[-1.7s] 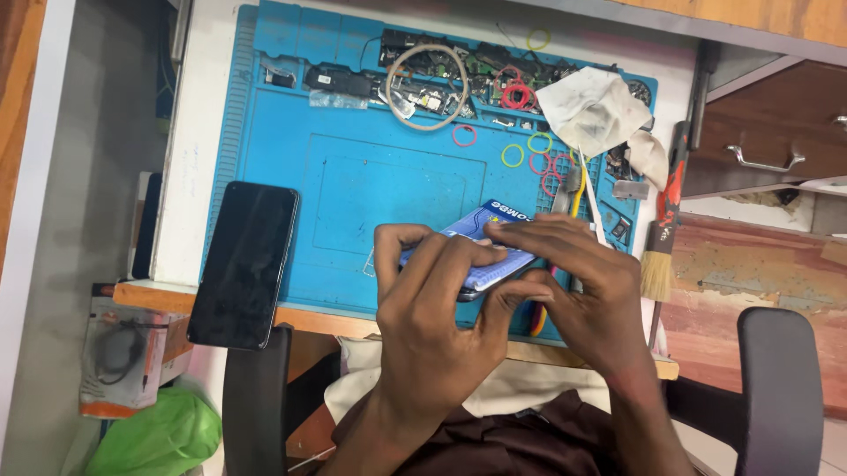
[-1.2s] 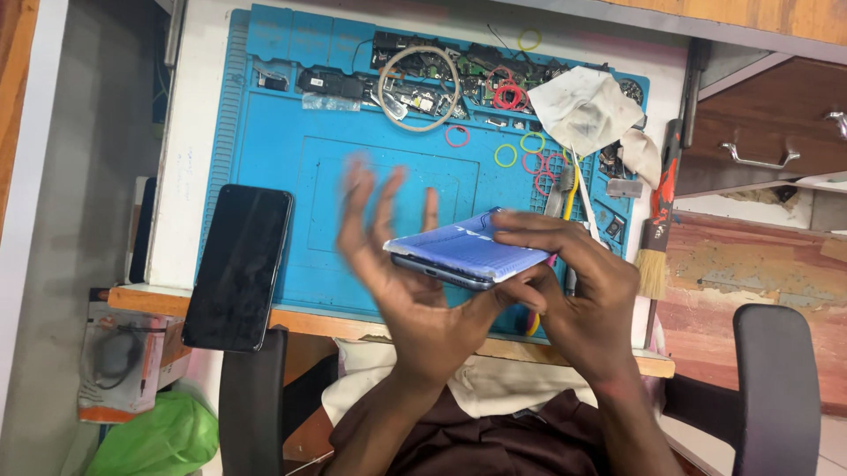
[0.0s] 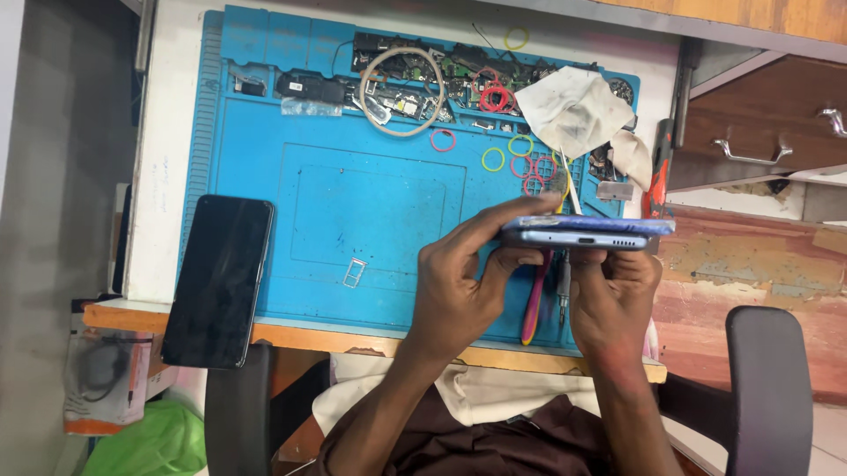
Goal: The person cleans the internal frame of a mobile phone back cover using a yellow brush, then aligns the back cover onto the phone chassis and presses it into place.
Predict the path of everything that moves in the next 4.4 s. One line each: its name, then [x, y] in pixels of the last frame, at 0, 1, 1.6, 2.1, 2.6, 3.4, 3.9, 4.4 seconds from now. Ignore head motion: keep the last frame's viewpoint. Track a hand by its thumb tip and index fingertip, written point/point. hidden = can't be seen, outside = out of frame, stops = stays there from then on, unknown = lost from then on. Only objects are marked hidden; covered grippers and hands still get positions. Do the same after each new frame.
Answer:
grey-blue smartphone with teal camera module: [576, 239] [521, 241] [518, 317] [396, 288] [396, 285] [254, 247] [373, 277] [412, 291]
blue JK REAL screen packet: [589, 223] [577, 246] [604, 372] [550, 360] [525, 187] [466, 193] stops
small SIM card tray: [355, 272] [355, 272] [355, 272] hidden hidden hidden [430, 228] [436, 216]
clear printed JK REAL screen film: hidden hidden hidden hidden [396, 285] [254, 247] hidden hidden
left hand: [528, 243]/[542, 199] [508, 246]/[502, 218] [493, 331]/[553, 299] [447, 316]/[447, 241] [348, 218]/[411, 207] [162, 217]/[219, 146] [393, 290]/[380, 170] [436, 299]/[432, 190]
right hand: [584, 237]/[570, 249] [583, 238]/[555, 219] [554, 271]/[526, 273] [586, 250]/[565, 270] [557, 176]/[548, 170] [372, 281]/[363, 243] [470, 210]/[474, 176] [483, 207]/[489, 187]

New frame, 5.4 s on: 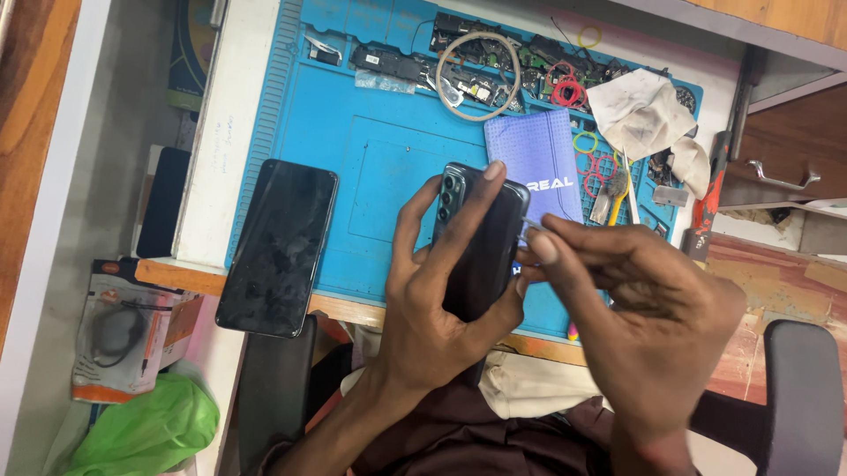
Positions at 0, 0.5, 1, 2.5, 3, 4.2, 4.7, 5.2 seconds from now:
grey-blue smartphone with teal camera module: [479, 258] [474, 264] [485, 269] [483, 303] [490, 298] [490, 289] stops
left hand: [523, 284]/[494, 182] [520, 292]/[485, 191] [526, 309]/[495, 202] [439, 218]/[536, 231] [437, 215]/[542, 257] [436, 215]/[532, 255] [435, 213]/[534, 256] [436, 214]/[528, 262]
right hand: [551, 238]/[560, 221] [523, 244]/[541, 176] [541, 251]/[498, 161] [554, 213]/[551, 184] [549, 211]/[544, 181] [534, 198]/[532, 181] [547, 184]/[534, 176] [530, 203]/[532, 183]

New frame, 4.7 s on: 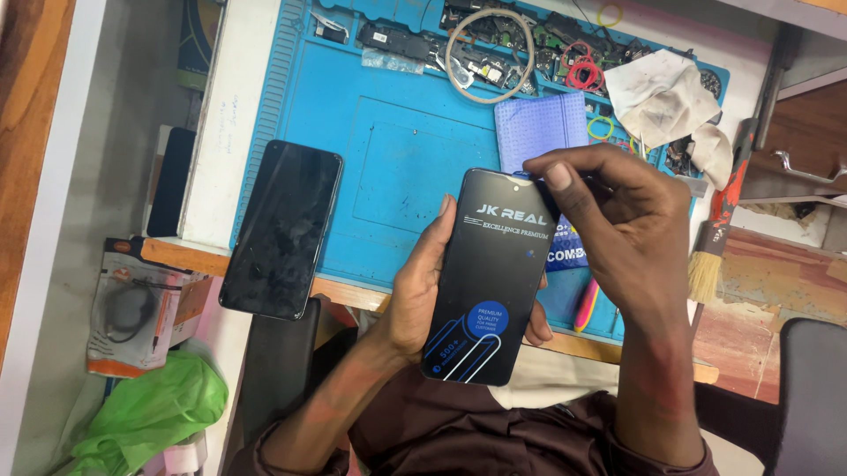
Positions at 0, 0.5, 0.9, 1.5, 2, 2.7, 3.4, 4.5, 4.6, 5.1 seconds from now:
grey-blue smartphone with teal camera module: [490, 278] [482, 277] [484, 279] [487, 281] [488, 282] [488, 282] [471, 267] [456, 248] [447, 243] [415, 231]
clear printed JK REAL screen film: [490, 278] [482, 277] [484, 279] [487, 281] [488, 282] [488, 282] [471, 267] [454, 252] [453, 266] [518, 375]
left hand: [436, 200]/[536, 246] [437, 201]/[529, 251] [439, 199]/[530, 250] [442, 197]/[539, 248] [441, 198]/[540, 242] [441, 198]/[539, 238] [402, 189]/[522, 210] [391, 185]/[471, 187] [379, 182]/[467, 188] [335, 175]/[439, 175]
right hand: [550, 171]/[537, 163] [532, 190]/[535, 170] [535, 185]/[536, 171] [557, 170]/[538, 176] [555, 173]/[537, 177] [554, 173]/[536, 177] [551, 169]/[543, 143] [490, 264]/[488, 262] [495, 292]/[498, 294] [620, 453]/[649, 445]

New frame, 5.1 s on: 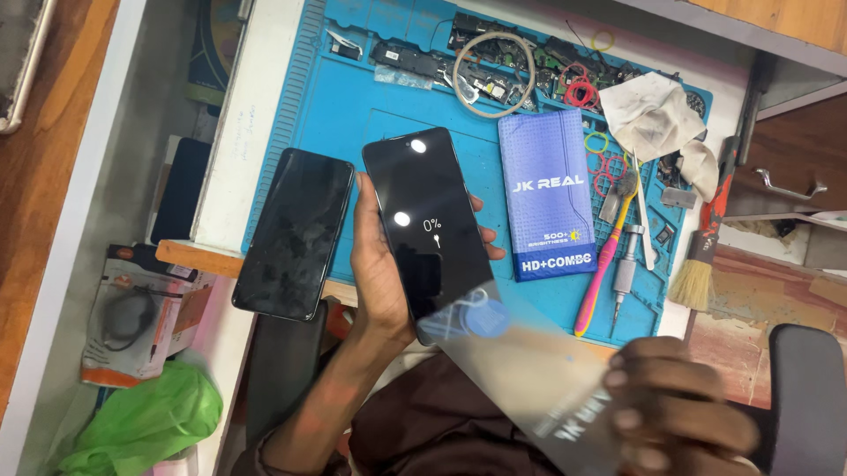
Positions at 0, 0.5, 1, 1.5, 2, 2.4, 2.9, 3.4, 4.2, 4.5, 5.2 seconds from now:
grey-blue smartphone with teal camera module: [430, 235] [407, 230] [425, 241] [436, 242] [440, 245] [442, 245] [444, 250] [447, 249] [462, 250] [476, 213] [452, 215]
blue JK REAL screen packet: [548, 194] [548, 194] [548, 194] [548, 194] [548, 194] [548, 194] [548, 194] [548, 194] [548, 194] [548, 194] [552, 216]
clear printed JK REAL screen film: [529, 374] [718, 353] [547, 196] [549, 199] [550, 201] [549, 203] hidden hidden hidden [540, 212] [546, 216]
left hand: [354, 180]/[453, 181] [330, 180]/[423, 167] [354, 182]/[445, 191] [371, 184]/[463, 195] [378, 184]/[470, 198] [378, 185]/[468, 195] [381, 190]/[471, 196] [383, 187]/[475, 199] [393, 186]/[497, 202] [399, 149]/[509, 153] [381, 153]/[478, 151]
right hand: [630, 446]/[657, 438] [790, 212]/[805, 219] [559, 108]/[565, 99] [561, 117]/[563, 104] [547, 120]/[556, 109] [537, 123]/[549, 105] [503, 200]/[535, 127] [504, 202]/[537, 125] [500, 228]/[532, 140] [545, 197]/[544, 138] [551, 210]/[597, 163]

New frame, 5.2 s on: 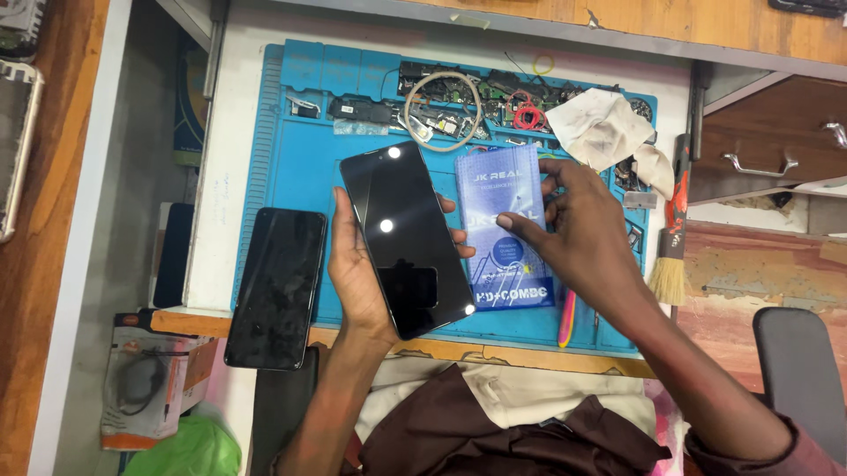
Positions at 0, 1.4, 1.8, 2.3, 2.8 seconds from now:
grey-blue smartphone with teal camera module: [408, 241] [436, 244] [435, 257] stops
left hand: [335, 194]/[422, 180] [371, 192]/[449, 186] [368, 206]/[449, 198] stops
right hand: [506, 221]/[543, 172] [720, 227]/[705, 224] [815, 198]/[805, 184] [772, 188]/[769, 168] [644, 128]/[652, 111]

